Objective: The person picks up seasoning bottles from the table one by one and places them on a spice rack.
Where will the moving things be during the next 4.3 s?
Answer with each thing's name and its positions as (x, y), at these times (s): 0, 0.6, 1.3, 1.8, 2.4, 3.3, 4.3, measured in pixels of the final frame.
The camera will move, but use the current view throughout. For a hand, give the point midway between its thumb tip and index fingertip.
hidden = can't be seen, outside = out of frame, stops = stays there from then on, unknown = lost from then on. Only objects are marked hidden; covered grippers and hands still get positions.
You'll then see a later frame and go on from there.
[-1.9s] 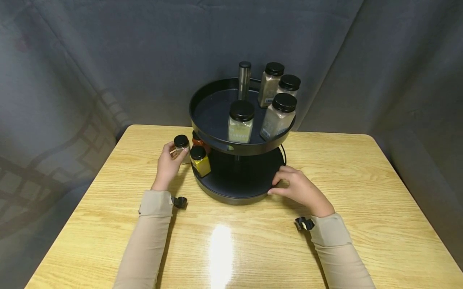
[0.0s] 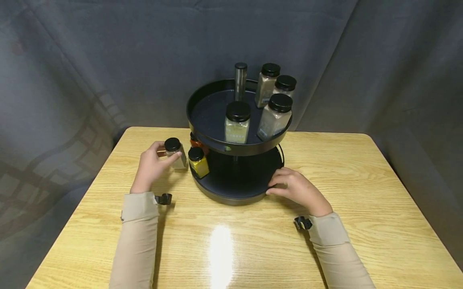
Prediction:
black-lidded glass jar of gray-brown seasoning: (176, 153) (175, 155) (181, 161) (194, 165) (208, 168) (221, 170) (222, 175)
left hand: (174, 149) (175, 153) (180, 159) (193, 164) (209, 167) (222, 167) (225, 173)

